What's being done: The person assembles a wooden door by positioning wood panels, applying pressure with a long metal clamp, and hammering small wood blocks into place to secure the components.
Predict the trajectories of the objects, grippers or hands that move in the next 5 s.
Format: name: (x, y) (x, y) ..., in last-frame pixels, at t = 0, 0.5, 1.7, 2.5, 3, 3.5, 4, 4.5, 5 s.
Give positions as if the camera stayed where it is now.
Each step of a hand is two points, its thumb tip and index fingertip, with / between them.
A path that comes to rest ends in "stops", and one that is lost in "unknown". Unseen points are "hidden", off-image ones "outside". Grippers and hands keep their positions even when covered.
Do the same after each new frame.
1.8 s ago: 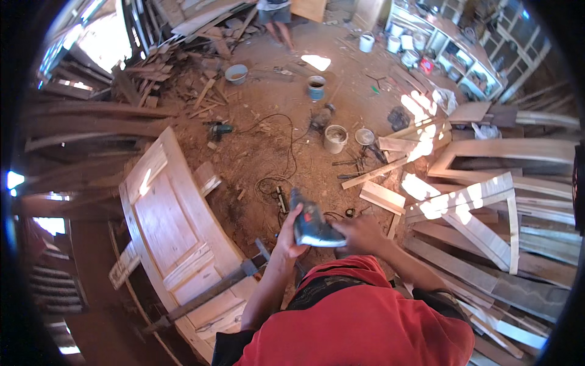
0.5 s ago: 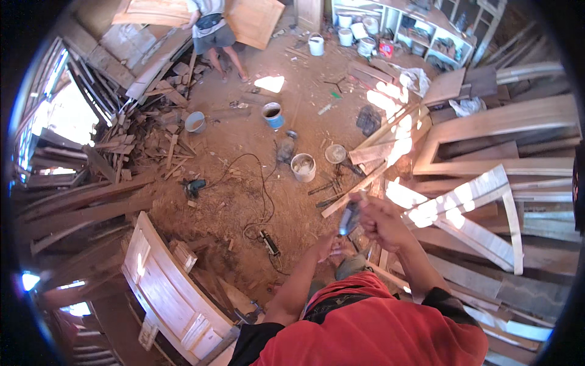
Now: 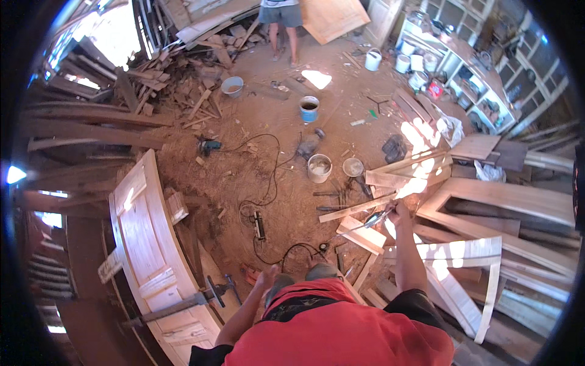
dark teal electric drill: (377, 218) (363, 205) hidden hidden hidden hidden hidden hidden hidden
left hand: (274, 268)/(275, 264) (247, 291)/(251, 294) outside outside outside outside outside outside outside
right hand: (394, 200)/(394, 202) (375, 204)/(374, 204) (289, 260)/(289, 258) (259, 275)/(260, 273) (265, 273)/(266, 269) (267, 280)/(268, 276) (269, 276)/(271, 272) stops

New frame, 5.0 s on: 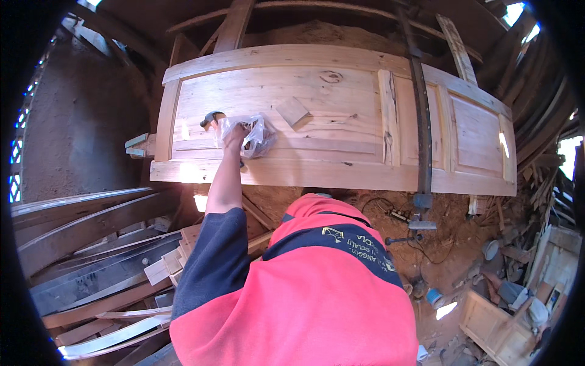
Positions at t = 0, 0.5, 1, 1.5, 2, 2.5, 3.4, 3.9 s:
claw hammer with orange and black handle: (216, 128) (216, 128) (216, 128) (213, 130) (377, 94) (462, 219) (441, 262) (449, 236)
handful of small wooden pegs: hidden (236, 137) (208, 159) (205, 138) (330, 121) (396, 180) (448, 164) (443, 170)
left hand: (251, 128)/(242, 126) (241, 121)/(239, 125) (212, 148)/(212, 158) (205, 124)/(206, 133) (343, 126)/(341, 122) (407, 172)/(405, 177) (451, 170)/(448, 170) (445, 175)/(446, 171)
right hand: (381, 251)/(381, 249) (372, 256)/(371, 255) (368, 252)/(368, 250) (381, 259)/(381, 257) (395, 164)/(374, 155) (431, 227)/(426, 227) (412, 259)/(416, 257) (421, 245)/(425, 242)

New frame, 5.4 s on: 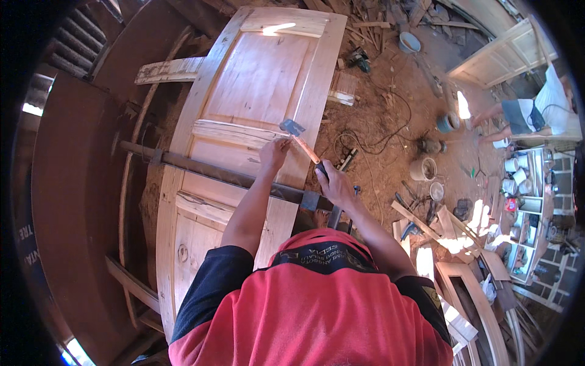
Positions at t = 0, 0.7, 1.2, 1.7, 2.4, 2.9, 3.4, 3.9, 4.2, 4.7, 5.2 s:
claw hammer with orange and black handle: (306, 149) (318, 127) (348, 134) (319, 151) (327, 147) (371, 158) (327, 236) (294, 248) (295, 246) (282, 253) (292, 245)
handful of small wooden pegs: (282, 144) (265, 166) (271, 170) (271, 171) (271, 170) (252, 172) (258, 228) stops
left hand: (290, 144)/(286, 141) (272, 167)/(269, 165) (277, 173)/(274, 171) (276, 171)/(273, 170) (279, 173)/(274, 169) (257, 171)/(254, 167) (262, 225)/(260, 220) (262, 227)/(259, 221) (265, 227)/(264, 222) stops
right hand: (318, 171)/(322, 165) (324, 156)/(329, 155) (332, 149)/(335, 146) (327, 162)/(333, 159) (330, 157)/(334, 154) (368, 187)/(368, 190) (337, 258)/(345, 258) (308, 269)/(316, 264) (308, 269)/(315, 264) (296, 274)/(299, 263) (300, 265)/(303, 256)

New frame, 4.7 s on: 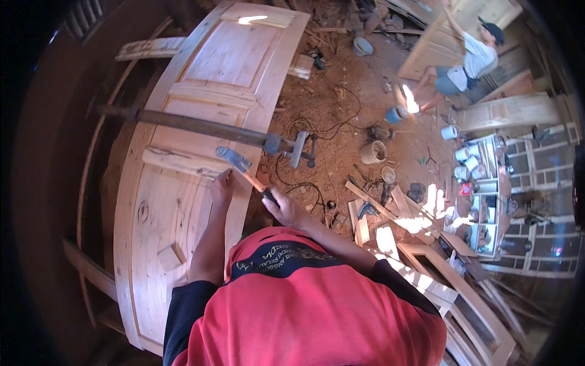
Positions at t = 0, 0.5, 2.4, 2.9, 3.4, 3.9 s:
claw hammer with orange and black handle: (251, 179) (260, 174) (276, 179) (258, 183) (250, 182) (252, 168)
handful of small wooden pegs: (229, 177) (227, 177) (215, 218) (217, 217) (216, 214) (214, 221)
left hand: (232, 175)/(231, 170) (232, 174)/(230, 170) (208, 208)/(212, 209) (212, 209)/(213, 208) (212, 209)/(213, 207) (210, 214)/(211, 212)
right hand: (265, 201)/(267, 193) (268, 195)/(270, 189) (271, 197)/(276, 198) (274, 197)/(279, 194) (268, 198)/(275, 197) (270, 189)/(276, 191)

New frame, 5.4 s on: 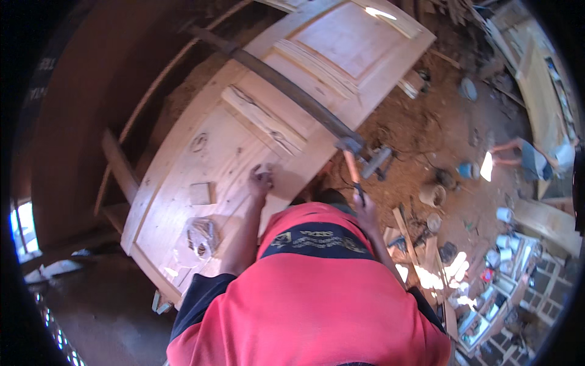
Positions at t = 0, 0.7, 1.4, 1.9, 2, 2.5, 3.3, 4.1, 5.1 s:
claw hammer with orange and black handle: (352, 167) (353, 130) (297, 110) (273, 28) (247, 71) (237, 76) (285, 30) (341, 104) (309, 6)
handful of small wooden pegs: (265, 177) (218, 102) (220, 89) (218, 114) (220, 112) (220, 116) (219, 118) (268, 56) hidden
left hand: (268, 171)/(263, 165) (221, 95)/(220, 96) (224, 86)/(220, 84) (220, 110)/(211, 105) (219, 113)/(211, 107) (219, 115)/(210, 109) (218, 117)/(207, 110) (271, 51)/(269, 51) (278, 58)/(271, 53)
right hand: (357, 195)/(357, 196) (359, 162)/(364, 167) (313, 131)/(319, 129) (246, 68)/(250, 65) (256, 86)/(262, 84) (250, 84)/(254, 81) (250, 73)/(254, 74) (348, 132)/(349, 136) (314, 38)/(319, 41)

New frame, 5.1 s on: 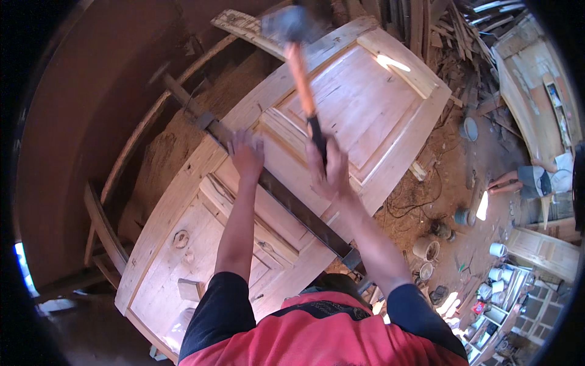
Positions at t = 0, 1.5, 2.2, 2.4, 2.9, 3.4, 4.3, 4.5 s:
claw hammer with orange and black handle: (302, 81) (314, 91) (277, 105) (278, 111) (323, 107) (346, 121) stops
long metal bar clamp: (281, 193) (281, 193) (281, 193) (281, 193) (281, 193) (281, 193) (275, 195) (271, 185)
left hand: (260, 137)/(251, 128) (260, 150)/(254, 144) (260, 151)/(255, 144) (261, 149)/(255, 143) (262, 145)/(258, 139) (273, 157)/(268, 145) (331, 218)/(333, 207) (334, 261)/(337, 254)
right hand: (307, 147)/(314, 148) (291, 132)/(299, 126) (289, 138)/(297, 139) (293, 139)/(302, 139) (332, 127)/(336, 136) (405, 267)/(395, 270) (367, 312)/(362, 308) (336, 298)/(335, 292)

